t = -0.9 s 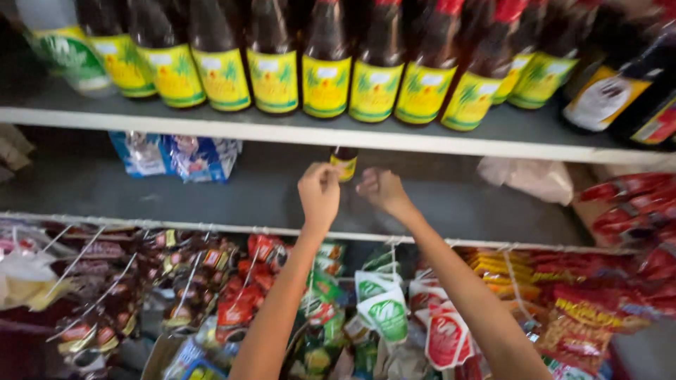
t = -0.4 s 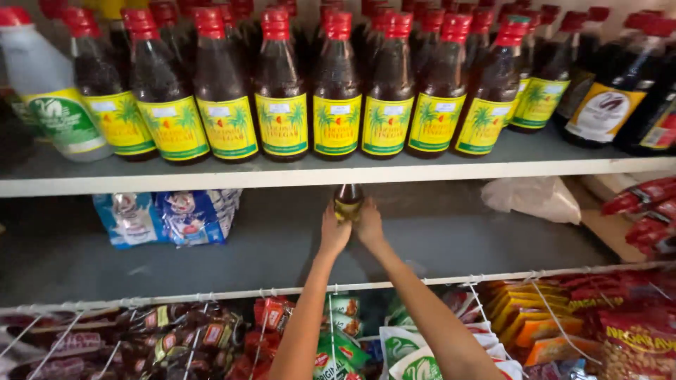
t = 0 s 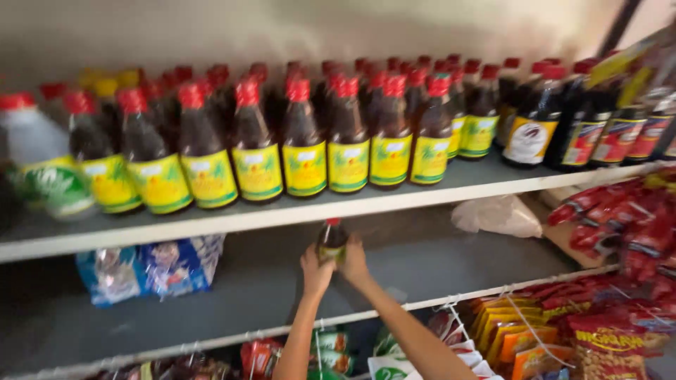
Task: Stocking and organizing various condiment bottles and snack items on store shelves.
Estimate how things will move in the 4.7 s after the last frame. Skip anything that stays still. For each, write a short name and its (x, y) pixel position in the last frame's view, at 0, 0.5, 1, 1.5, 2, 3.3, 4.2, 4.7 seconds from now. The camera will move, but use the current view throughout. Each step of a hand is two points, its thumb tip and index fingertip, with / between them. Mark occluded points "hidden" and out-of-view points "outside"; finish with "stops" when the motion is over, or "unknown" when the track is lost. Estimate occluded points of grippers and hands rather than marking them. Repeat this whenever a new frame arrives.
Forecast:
yellow-label vinegar bottle: (332, 244) (416, 281) (587, 127) (522, 128) (531, 131) (540, 138) stops
white-label soy sauce bottle: (533, 125) (533, 125) (533, 125) (533, 125) (533, 125) (531, 137) (550, 143) (550, 143)
red-label dark sauce bottle: (581, 129) (581, 129) (581, 129) (581, 129) (581, 129) (581, 129) (581, 129) (589, 141)
left hand: (333, 260)/(317, 241) (414, 320)/(386, 278) (575, 213)/(528, 149) (541, 195)/(494, 147) (538, 193)/(513, 151) (564, 195)/(550, 155) (577, 130)/(543, 125) (585, 162)/(571, 158)
right hand: (331, 258)/(345, 234) (402, 302)/(421, 257) (535, 167)/(586, 121) (491, 154)/(523, 120) (513, 158)/(527, 129) (534, 167)/(546, 150) (521, 173)/(521, 157) (598, 162)/(624, 150)

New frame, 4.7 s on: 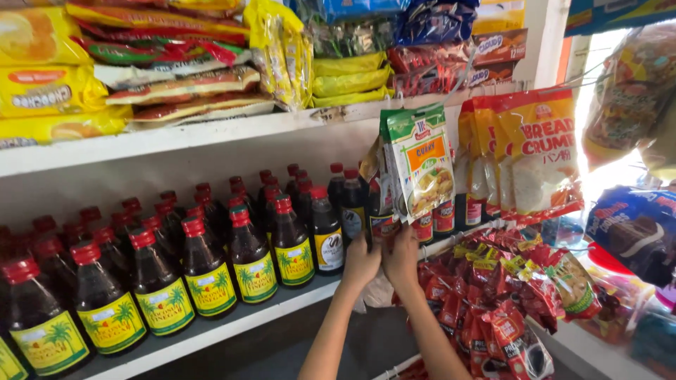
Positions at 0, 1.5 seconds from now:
red-label dark sauce bottle: (381, 218) (362, 227)
left hand: (377, 238)/(373, 235) (376, 303)/(381, 305)
right hand: (383, 238)/(396, 225) (384, 320)/(380, 299)

